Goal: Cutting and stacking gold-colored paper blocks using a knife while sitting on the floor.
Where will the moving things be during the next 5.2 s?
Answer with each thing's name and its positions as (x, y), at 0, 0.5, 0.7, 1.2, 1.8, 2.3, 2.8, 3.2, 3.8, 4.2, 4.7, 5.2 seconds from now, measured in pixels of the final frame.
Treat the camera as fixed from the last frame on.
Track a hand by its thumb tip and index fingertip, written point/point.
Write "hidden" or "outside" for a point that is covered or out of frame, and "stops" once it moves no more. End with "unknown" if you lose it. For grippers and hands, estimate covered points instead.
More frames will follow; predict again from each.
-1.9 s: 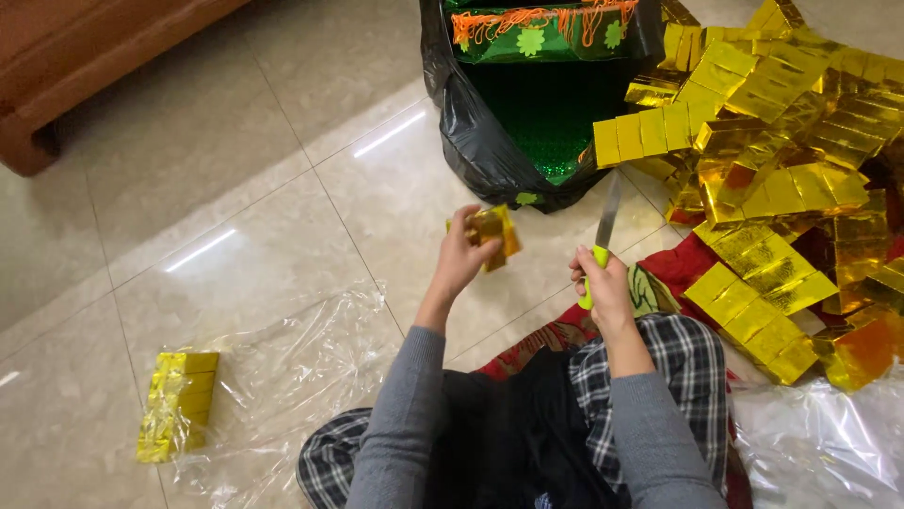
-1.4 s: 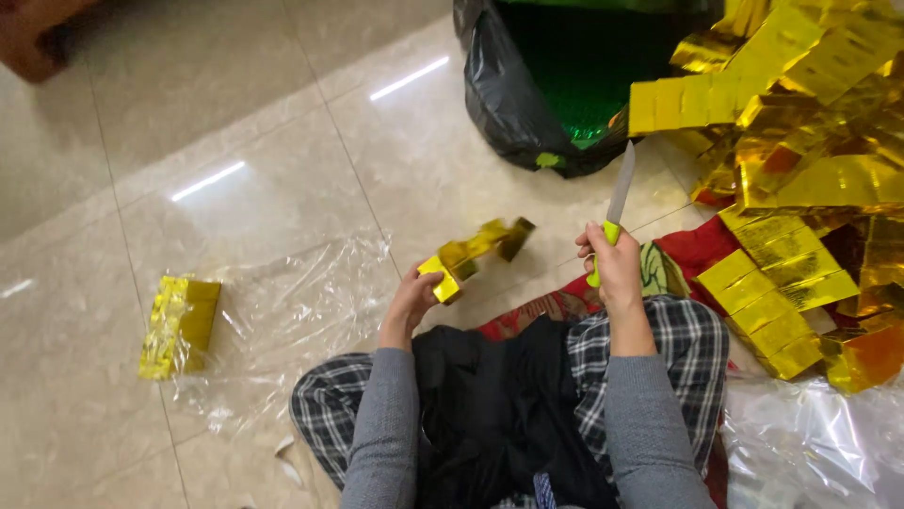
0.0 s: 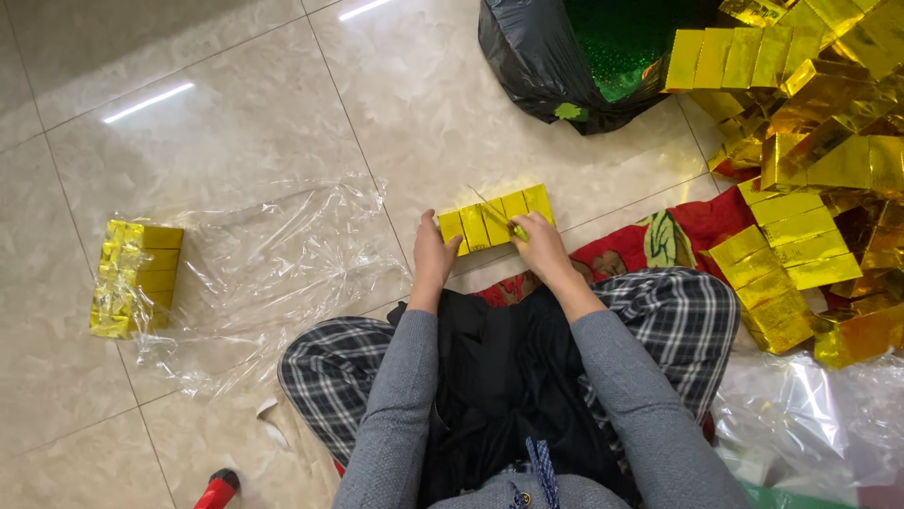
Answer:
knife with lime-green handle: (508, 223) (530, 223) (542, 216) (593, 187) (541, 199) (498, 245) (493, 247) (581, 160) (565, 182) (718, 198) (667, 189) (629, 179)
strip of gold paper blocks: (494, 221) (497, 221) (497, 221) (500, 223) (520, 197) (523, 190) (523, 192) (522, 194) (501, 203) (632, 140) outside hidden
left hand: (462, 238)/(432, 211) (503, 256)/(523, 244) (509, 250)/(511, 210) (452, 235)/(440, 230) (478, 230)/(475, 234) (479, 236)/(476, 235) (477, 238)/(481, 236) (458, 222)/(459, 219) (460, 214)/(439, 212) (446, 203)/(436, 206) (445, 208)/(422, 191) (236, 251)/(176, 238)
right hand: (511, 241)/(508, 223) (509, 251)/(518, 238) (509, 241)/(527, 226) (559, 197)/(578, 190) (531, 211)/(534, 190) (502, 267)/(503, 246) (498, 263)/(508, 263) (569, 176)/(579, 174) (542, 196)/(553, 195) (690, 187)/(685, 197) (642, 182)/(640, 189) (604, 181)/(607, 185)

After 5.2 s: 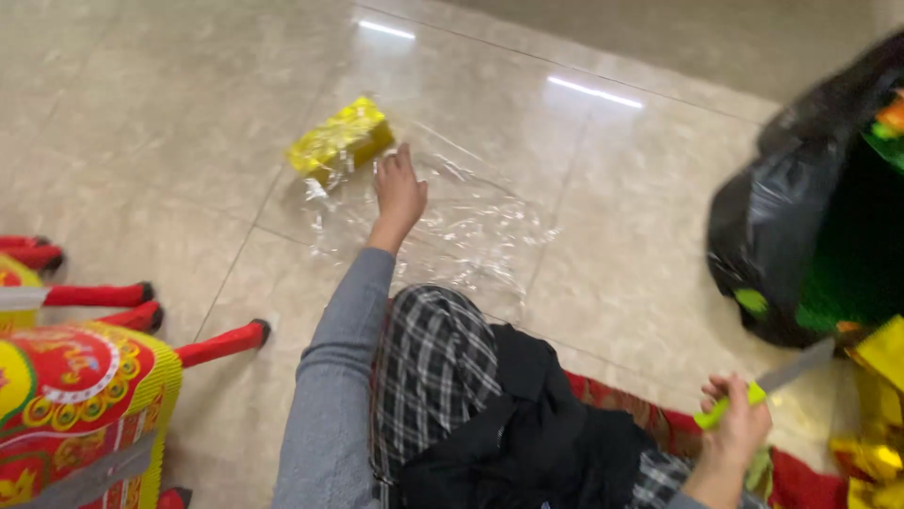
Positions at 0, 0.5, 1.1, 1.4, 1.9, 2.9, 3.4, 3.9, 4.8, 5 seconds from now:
knife with lime-green handle: (760, 389) (730, 380) (724, 370) (712, 366) (549, 344) hidden hidden hidden (572, 352) (588, 357)
gold paper block pack: (340, 141) (336, 135) (235, 168) (185, 162) (508, 299) (639, 373) (619, 372) (594, 370) (552, 284) (580, 279)
clear plastic wrapper: (431, 219) (407, 199) (320, 180) (289, 196) (461, 290) (416, 220) (191, 186) (328, 237) stops
left hand: (425, 184)/(404, 144) (339, 171)/(309, 127) (218, 168)/(182, 179) (181, 184)/(150, 202) (487, 375)/(443, 320) (316, 233)/(309, 229) (116, 206)/(30, 202) (281, 227)/(211, 198) (564, 313)/(532, 270) (593, 307)/(545, 267)
right hand: (735, 373)/(734, 378) (709, 366)/(703, 375) (705, 356)/(701, 364) (689, 356)/(674, 371) (517, 341)/(541, 307) (679, 392)/(647, 361) unknown

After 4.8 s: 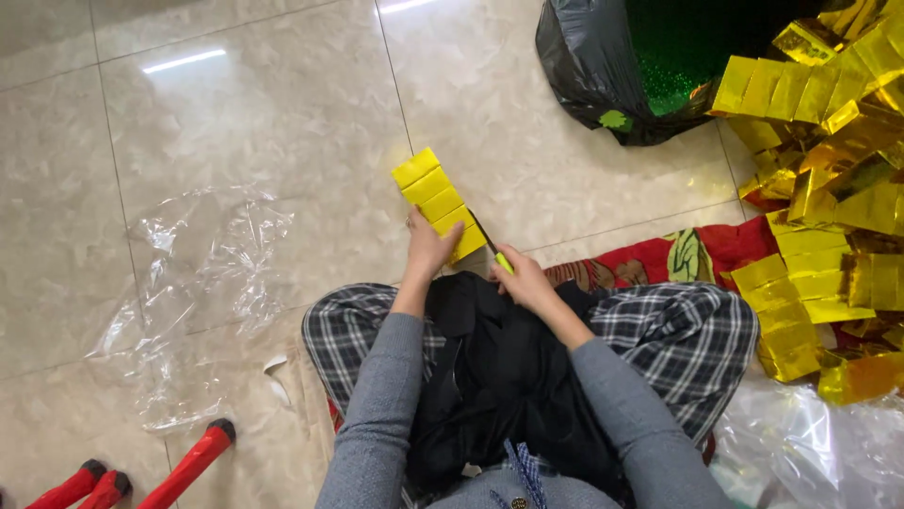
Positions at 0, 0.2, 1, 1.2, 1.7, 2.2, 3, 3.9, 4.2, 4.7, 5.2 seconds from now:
knife with lime-green handle: (494, 250) (502, 247) (491, 250) (489, 245) (494, 257) (496, 261) (494, 252) (441, 187) (447, 193) stops
gold paper block pack: (438, 205) (453, 185) (446, 192) (446, 191) (446, 194) (449, 196) (470, 169) (489, 172) (492, 170) (495, 171) (498, 160)
left hand: (461, 223)/(413, 204) (474, 203)/(419, 195) (458, 211)/(431, 203) (457, 210)/(431, 201) (459, 213)/(429, 202) (457, 212)/(428, 202) (431, 172)/(390, 138) (433, 186)/(407, 146) (433, 187)/(412, 148) (434, 187)/(424, 147) (434, 185)/(429, 155)
right hand: (492, 266)/(492, 244) (493, 260)/(492, 229) (498, 271)/(497, 252) (487, 257)/(498, 256) (491, 268)/(502, 271) (493, 274)/(504, 279) (491, 261)/(497, 259) (443, 198)/(449, 202) (445, 202)/(452, 206) (449, 206)/(455, 203) (452, 207)/(461, 205)

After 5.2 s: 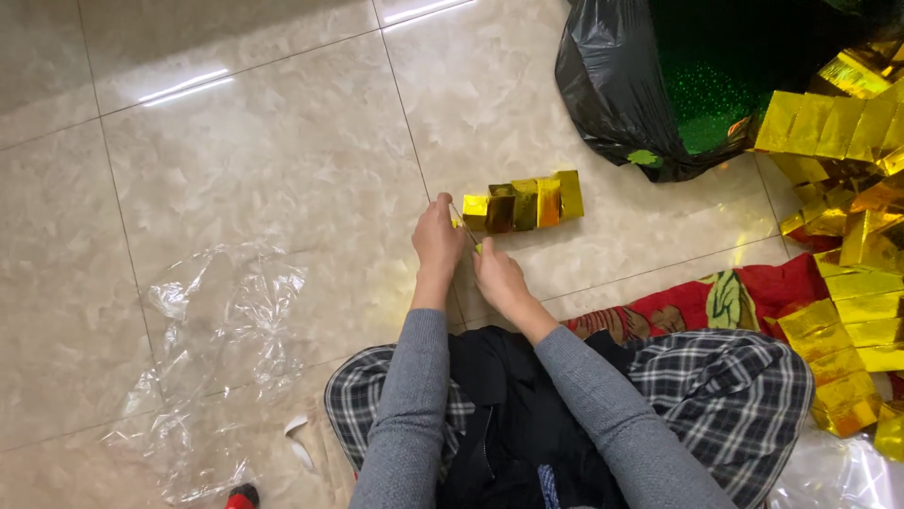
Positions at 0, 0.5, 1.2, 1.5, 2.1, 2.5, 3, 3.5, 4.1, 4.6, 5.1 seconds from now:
knife with lime-green handle: (475, 243) (479, 245) (482, 246) (481, 246) (481, 249) (480, 252) (477, 253) (471, 250) (477, 256) (480, 263) (472, 260)
gold paper block pack: (523, 204) (524, 195) (523, 189) (516, 187) (514, 186) (504, 188) (499, 188) (500, 190) (499, 192) stops
left hand: (455, 231)/(449, 200) (456, 231)/(450, 188) (447, 239)/(447, 189) (441, 229)/(451, 192) (449, 220)/(452, 183) (443, 218)/(437, 200) (448, 234)/(438, 208) (443, 236)/(431, 196) (448, 238)/(436, 200) (446, 253)/(434, 218) (447, 256)/(435, 232)
right hand: (475, 256)/(484, 251) (475, 256)/(483, 258) (476, 257)/(482, 255) (474, 257)/(481, 259) (477, 260)/(484, 264) (475, 264)/(482, 267) (477, 265)/(484, 267) (474, 256)/(481, 257) (483, 268)/(486, 259) stops

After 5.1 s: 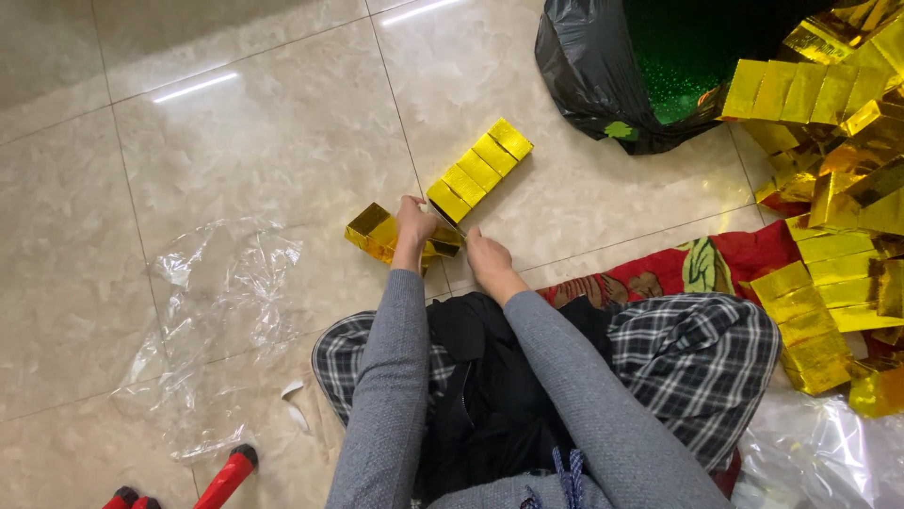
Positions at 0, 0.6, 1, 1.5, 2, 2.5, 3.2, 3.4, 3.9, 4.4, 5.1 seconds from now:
knife with lime-green handle: (462, 233) (462, 233) (477, 236) (483, 242) (485, 259) (473, 256) (539, 276) (582, 240) (620, 235) stops
strip of gold paper blocks: (388, 239) (421, 277) (432, 282) (436, 281) (422, 278) (407, 275) (428, 269) (433, 267) (457, 264) (487, 273) (532, 251)
left hand: (437, 229)/(426, 206) (439, 245)/(429, 218) (443, 245)/(431, 226) (466, 247)/(454, 224) (461, 241)/(443, 222) (451, 234)/(441, 218) (451, 226)/(432, 217) (456, 228)/(440, 218) (510, 254)/(493, 233) (516, 257)/(502, 233) (516, 249)/(501, 231)
right hand: (478, 245)/(476, 243) (481, 248)/(477, 240) (470, 245)/(479, 247) (483, 231)/(473, 236) (478, 243)/(467, 229) (460, 234)/(459, 228) (523, 285)/(514, 257) (562, 257)/(571, 242) (503, 255)/(506, 249) (523, 253)/(521, 251) (589, 242)/(587, 244)

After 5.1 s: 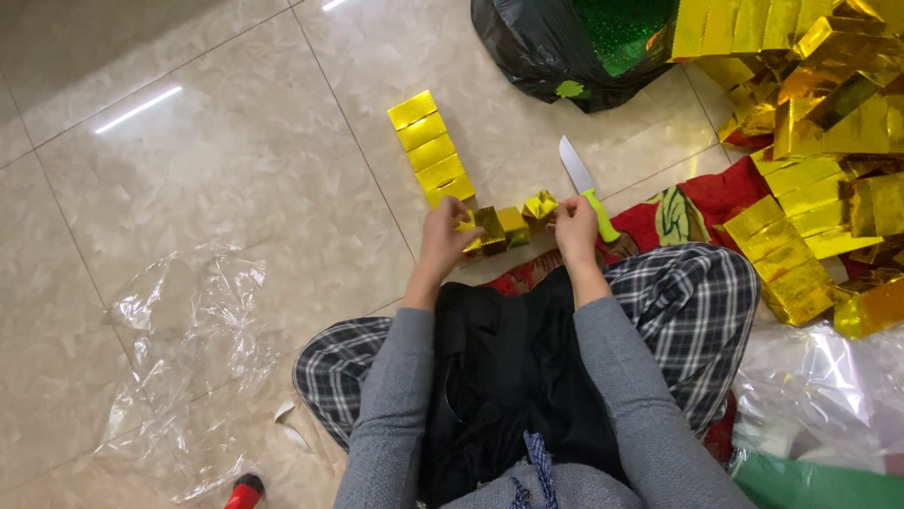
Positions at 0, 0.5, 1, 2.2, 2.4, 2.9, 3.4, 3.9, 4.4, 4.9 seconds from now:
strip of gold paper blocks: (500, 226) (506, 232) (495, 231) (501, 233) (499, 250) (509, 312) (483, 310) (470, 302) (461, 282) (460, 287)
left hand: (483, 228)/(464, 212) (520, 259)/(507, 230) (467, 225)/(452, 214) (518, 270)/(493, 213) (511, 283)/(483, 221) (520, 319)/(496, 262) (478, 299)/(471, 251) (452, 257)/(455, 236) (436, 239)/(440, 223) (417, 251)/(433, 237)
right hand: (557, 207)/(556, 209) (556, 206)/(557, 205) (550, 195)/(555, 193) (518, 210)/(521, 204) (517, 217)/(516, 197) (531, 258)/(523, 264) (514, 274)/(501, 276) (501, 271)/(487, 262) (499, 265)/(478, 247) (511, 263)/(459, 277)

